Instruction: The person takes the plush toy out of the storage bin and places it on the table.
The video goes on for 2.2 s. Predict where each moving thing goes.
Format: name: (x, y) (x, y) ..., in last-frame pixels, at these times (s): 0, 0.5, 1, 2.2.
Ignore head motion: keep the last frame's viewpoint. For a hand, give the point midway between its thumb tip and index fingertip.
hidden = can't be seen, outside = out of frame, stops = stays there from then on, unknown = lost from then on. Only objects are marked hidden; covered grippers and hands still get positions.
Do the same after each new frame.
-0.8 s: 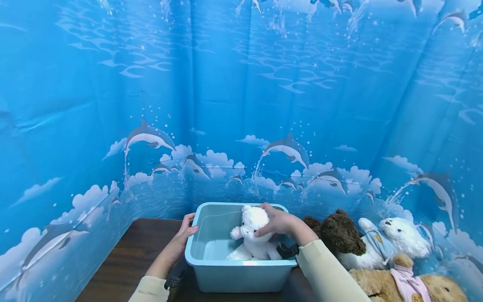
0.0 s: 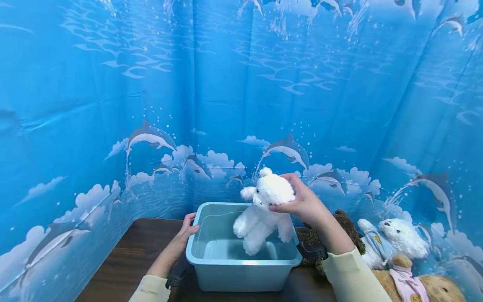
white plush bear: (266, 210) (315, 211) (365, 244) hidden
right hand: (270, 193) (333, 202) (393, 239) unknown

